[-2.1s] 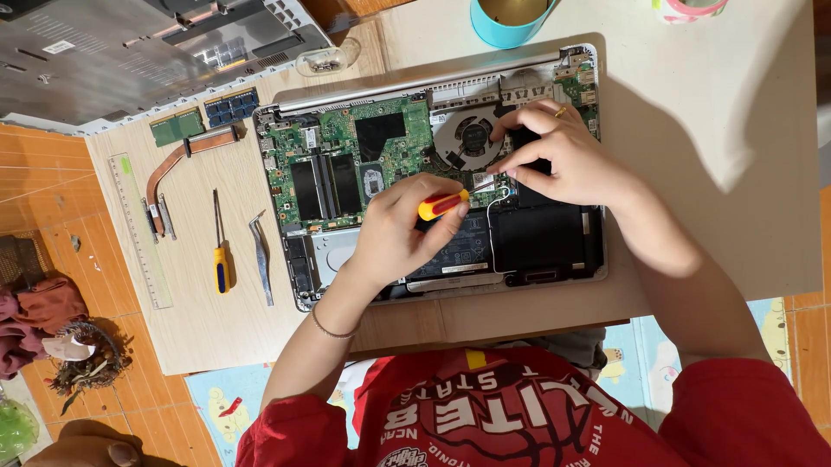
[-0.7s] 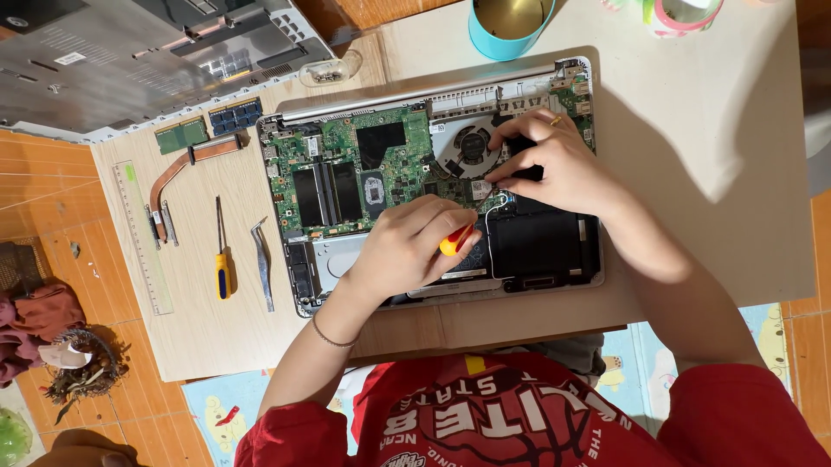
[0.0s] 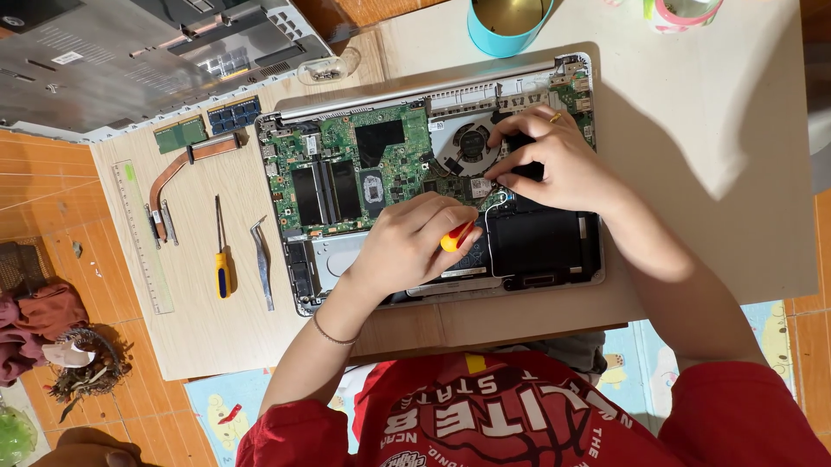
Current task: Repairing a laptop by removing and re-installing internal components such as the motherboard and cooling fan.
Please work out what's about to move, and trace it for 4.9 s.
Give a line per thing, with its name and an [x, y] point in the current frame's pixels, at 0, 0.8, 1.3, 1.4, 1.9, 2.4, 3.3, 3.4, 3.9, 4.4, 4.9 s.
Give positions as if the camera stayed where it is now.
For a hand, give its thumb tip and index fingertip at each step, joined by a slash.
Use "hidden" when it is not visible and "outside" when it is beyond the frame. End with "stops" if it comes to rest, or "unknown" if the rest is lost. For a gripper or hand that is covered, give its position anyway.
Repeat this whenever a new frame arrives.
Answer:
yellow and red screwdriver: [465, 230] [435, 228] [453, 217] [457, 211] [463, 205] [473, 208] hidden hidden hidden hidden hidden
left hand: [478, 231]/[467, 217] [445, 238]/[431, 217] [462, 230]/[450, 211] [465, 225]/[452, 207] [470, 218]/[461, 201] [479, 223]/[475, 200] [498, 210]/[494, 207] [501, 214]/[498, 208] [507, 191]/[495, 184] [521, 200]/[551, 175] [514, 179]/[526, 137]
right hand: [501, 189]/[493, 183] [496, 185]/[491, 175] [500, 187]/[493, 178] [500, 187]/[492, 179] [498, 186]/[492, 180] [496, 184]/[491, 177] [504, 180]/[501, 171] [505, 175]/[503, 162] [503, 175]/[512, 166] [508, 175]/[500, 144] [503, 172]/[501, 145]

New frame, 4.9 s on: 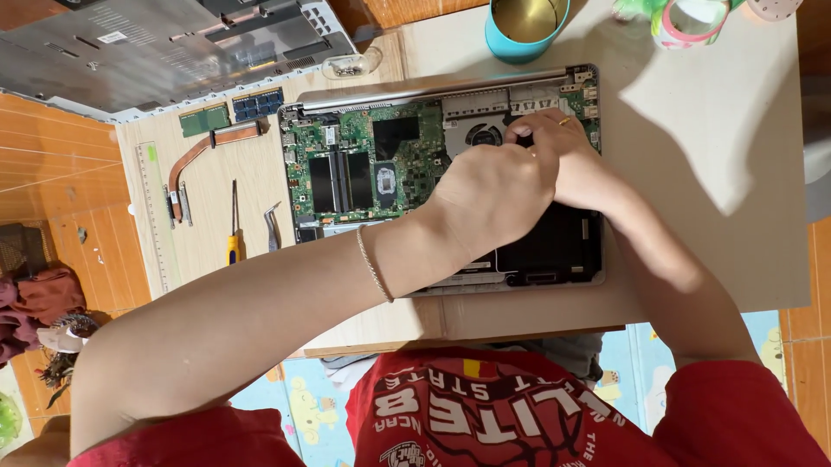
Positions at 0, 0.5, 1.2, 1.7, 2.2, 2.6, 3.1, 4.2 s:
yellow and red screwdriver: hidden hidden hidden hidden hidden hidden [414, 172] [299, 231]
left hand: [525, 179]/[539, 140] [516, 198]/[541, 168] [515, 216]/[523, 210] [530, 222]/[539, 219] [517, 227]/[521, 223] [509, 196]/[510, 194] [377, 193]/[406, 159] [300, 237]/[293, 221]
right hand: [513, 176]/[512, 149] [514, 172]/[512, 142] [519, 186]/[510, 159] [519, 170]/[510, 144] [514, 194]/[509, 170] [523, 181]/[517, 167] [533, 203]/[494, 188] [556, 155]/[589, 111]

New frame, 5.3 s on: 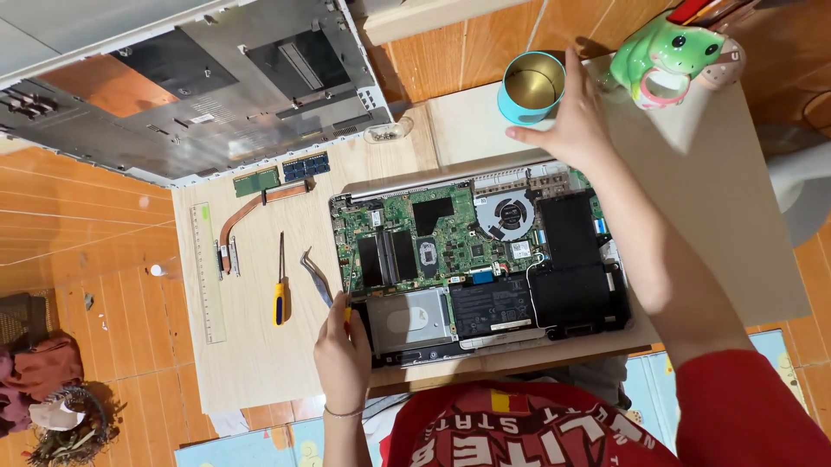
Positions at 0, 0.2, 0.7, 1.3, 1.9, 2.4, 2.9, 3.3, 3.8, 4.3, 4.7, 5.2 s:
yellow and red screwdriver: [348, 309] [349, 308] [382, 300] [435, 287] [475, 289] [488, 290] [490, 291] [487, 292] [489, 291] [478, 291] [451, 281] [418, 250]
teal round tin: [532, 88] [529, 89] [531, 93] [514, 221] [524, 224] [527, 225] [525, 227] [524, 228] [524, 230] [528, 228] [562, 150] [546, 100]
left hand: [351, 313]/[341, 293] [351, 313]/[344, 294] [333, 314]/[322, 286] [428, 309]/[419, 290] [487, 307]/[464, 286] [499, 310]/[478, 291] [501, 308]/[481, 291] [497, 303]/[479, 292] [499, 299]/[483, 289] [485, 300]/[468, 289] [445, 285]/[436, 279] [410, 252]/[406, 251]
right hand: [508, 134]/[574, 46] [504, 130]/[567, 41] [512, 131]/[569, 50] [507, 257]/[526, 189] [504, 256]/[554, 212] [509, 252]/[558, 217] [508, 252]/[553, 219] [508, 252]/[550, 221] [509, 254]/[545, 225] [508, 258]/[547, 221] [528, 188]/[607, 114] [530, 131]/[567, 67]

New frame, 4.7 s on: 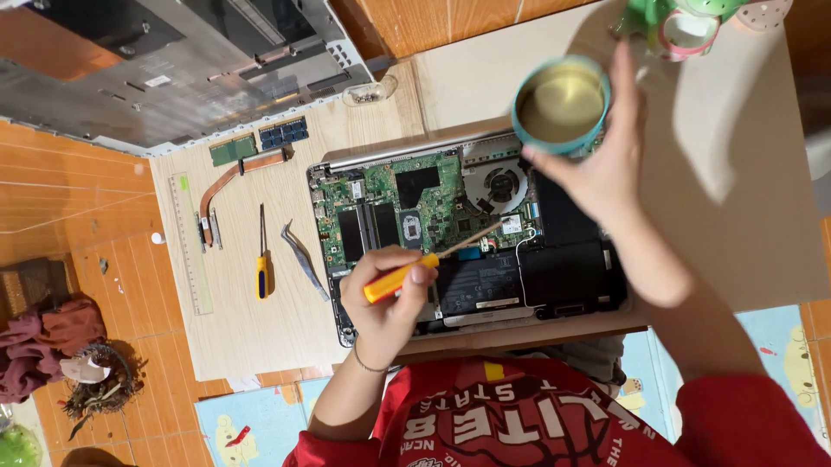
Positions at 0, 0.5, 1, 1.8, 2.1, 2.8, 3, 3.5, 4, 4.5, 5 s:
yellow and red screwdriver: [428, 261] [395, 224] [410, 229] [421, 227] [425, 227] [426, 224] [428, 222] [407, 218] [404, 224] [425, 219] [432, 217]
teal round tin: [561, 108] [549, 41] stops
left hand: [421, 265]/[413, 257] [386, 226]/[382, 224] [407, 229]/[397, 226] [431, 226]/[416, 228] [434, 225]/[421, 227] [436, 222]/[421, 224] [436, 220]/[423, 220] [411, 219]/[396, 218] [409, 228]/[394, 226] [435, 219]/[420, 217] [443, 214]/[427, 213]
right hand: [524, 150]/[621, 59] [532, 81]/outside [500, 212]/[482, 199] [498, 220]/[472, 203] [500, 220]/[469, 201] [492, 220]/[459, 205] [496, 222]/[460, 205] [496, 213]/[466, 207] stops

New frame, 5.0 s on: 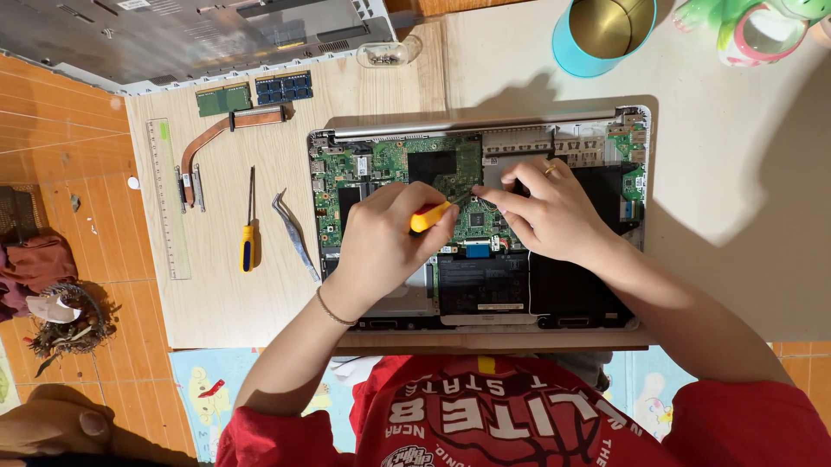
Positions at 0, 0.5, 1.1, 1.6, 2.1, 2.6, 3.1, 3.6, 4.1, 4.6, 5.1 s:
yellow and red screwdriver: [441, 210] hidden hidden hidden hidden hidden hidden hidden hidden hidden [370, 200]
left hand: [454, 209]/[436, 205] [507, 215]/[480, 208] [486, 193]/[486, 177] [481, 175]/[496, 134] [490, 189]/[522, 160] [490, 197]/[524, 156] [473, 192]/[486, 148] [483, 180]/[518, 143] [495, 197]/[509, 181] [464, 225]/[468, 227] [349, 218]/[354, 194]
right hand: [503, 212]/[476, 196] [502, 220]/[498, 199] [505, 216]/[500, 202] [503, 213]/[502, 202] [506, 212]/[497, 201] [502, 196]/[501, 183] [500, 188]/[498, 177] [505, 195]/[495, 185] [510, 201]/[503, 191] [511, 204]/[504, 190] [589, 81]/outside

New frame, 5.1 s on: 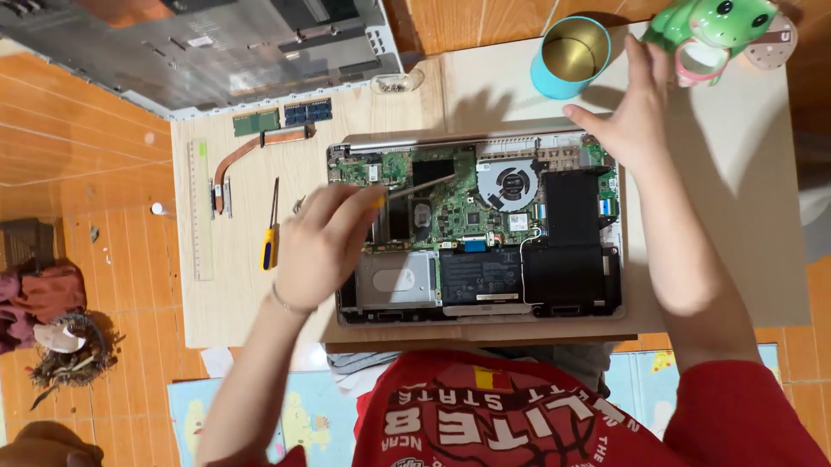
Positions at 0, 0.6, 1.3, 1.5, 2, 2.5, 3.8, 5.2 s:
yellow and red screwdriver: [390, 197] [425, 250] [474, 247] [483, 249] [493, 248] [479, 245] [469, 234] [469, 233]
teal round tin: [571, 58] [573, 101] [542, 180] [540, 179] [536, 182] [538, 183] [541, 183] [544, 179]
left hand: [371, 212]/[377, 190] [415, 264]/[419, 240] [479, 261]/[461, 242] [491, 267]/[473, 247] [502, 263]/[488, 243] [486, 258]/[473, 241] [467, 241]/[456, 230] [464, 239]/[459, 233]
right hand: [572, 114]/[633, 43] [544, 145]/[597, 68] [521, 216]/[558, 172] [519, 212]/[559, 177] stops

